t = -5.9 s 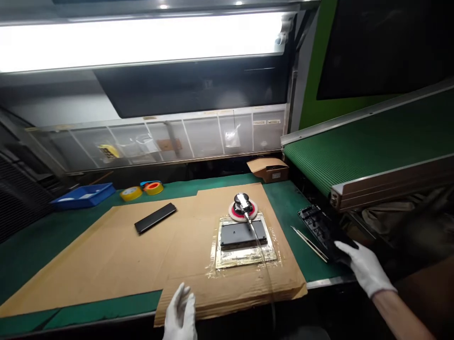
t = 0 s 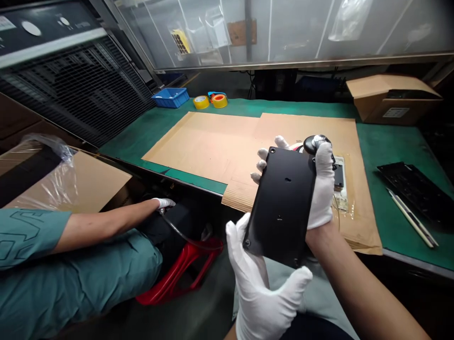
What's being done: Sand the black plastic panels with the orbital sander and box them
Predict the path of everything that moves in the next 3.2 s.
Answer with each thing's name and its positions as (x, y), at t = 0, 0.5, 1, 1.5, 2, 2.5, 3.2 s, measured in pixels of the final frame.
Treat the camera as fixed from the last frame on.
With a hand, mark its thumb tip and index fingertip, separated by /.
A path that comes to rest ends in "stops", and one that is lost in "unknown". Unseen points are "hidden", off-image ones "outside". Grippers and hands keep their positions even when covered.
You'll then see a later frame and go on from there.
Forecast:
flat black plastic panel: (282, 206) (281, 216) (287, 216) (287, 217) (282, 222) (278, 213) (284, 210)
left hand: (302, 265)/(231, 227) (299, 269)/(237, 226) (305, 277)/(246, 230) (304, 283)/(246, 231) (193, 149)/(185, 139) (182, 153)/(180, 145) (293, 263)/(254, 227)
right hand: (328, 144)/(284, 142) (299, 157)/(272, 166) (301, 155)/(274, 163) (300, 156)/(272, 164) (296, 159)/(270, 167) (307, 154)/(275, 158) (311, 151)/(276, 155)

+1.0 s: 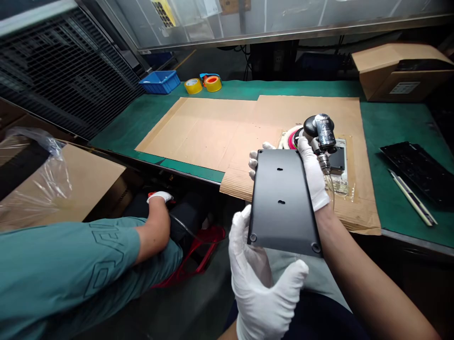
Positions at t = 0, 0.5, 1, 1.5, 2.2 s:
left hand: (302, 260)/(239, 217) (300, 267)/(239, 217) (184, 136)/(175, 125) (174, 142)/(171, 133) (290, 247)/(249, 213)
right hand: (299, 136)/(269, 146) (298, 137)/(268, 147) (294, 141)/(265, 150) (305, 134)/(271, 140) (310, 130)/(271, 137)

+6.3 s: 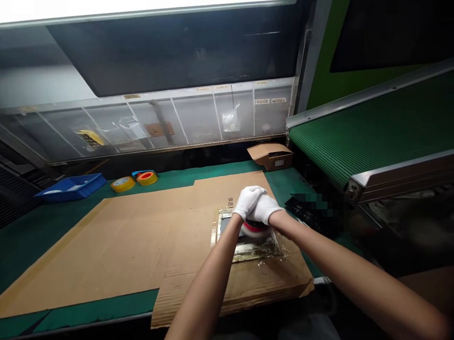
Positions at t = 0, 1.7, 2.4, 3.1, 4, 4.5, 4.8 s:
orbital sander with red and white pad: hidden (258, 207) (245, 216) (228, 220) (226, 241) (234, 243) (240, 244)

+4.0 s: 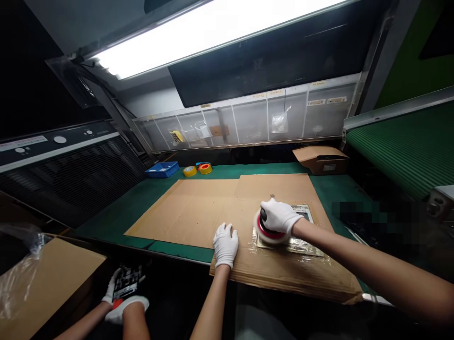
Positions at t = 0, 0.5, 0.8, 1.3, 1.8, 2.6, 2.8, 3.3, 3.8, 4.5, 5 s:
orbital sander with red and white pad: (270, 225) (276, 228) (282, 231) (275, 228) (305, 230) (277, 226) (262, 229) (305, 209) (298, 210) (281, 204) (269, 208)
right hand: (267, 218)/(266, 212) (274, 217)/(273, 212) (283, 221)/(281, 215) (274, 226)/(271, 216) (303, 226)/(302, 215) (276, 224)/(275, 215) (261, 229)/(259, 219) (303, 206)/(304, 201) (299, 209)/(299, 202) (278, 203)/(278, 197) (266, 205)/(265, 196)

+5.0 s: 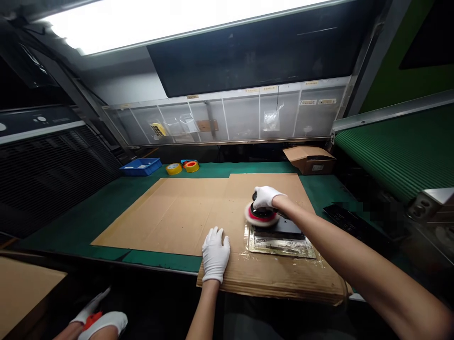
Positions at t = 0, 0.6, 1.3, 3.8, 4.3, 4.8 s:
orbital sander with red and white pad: (261, 212) (296, 200) (303, 199) stops
flat black plastic panel: (280, 226) (280, 226) (272, 208) (285, 277) (287, 278) (289, 279)
left hand: (224, 238)/(223, 231) (224, 236)/(223, 230) (227, 233)/(223, 226) (258, 259)/(280, 248) unknown
right hand: (258, 209)/(257, 199) (292, 193)/(296, 185) (268, 227)/(262, 201) (372, 265)/(375, 256) stops

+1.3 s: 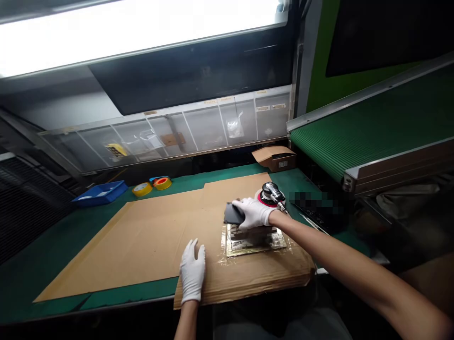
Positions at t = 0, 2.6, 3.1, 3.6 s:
flat black plastic panel: (237, 213) (240, 277) (243, 278) (246, 278)
left hand: (202, 249)/(198, 242) (223, 267)/(246, 251) unknown
right hand: (240, 232)/(232, 209) (330, 243)/(332, 235) stops

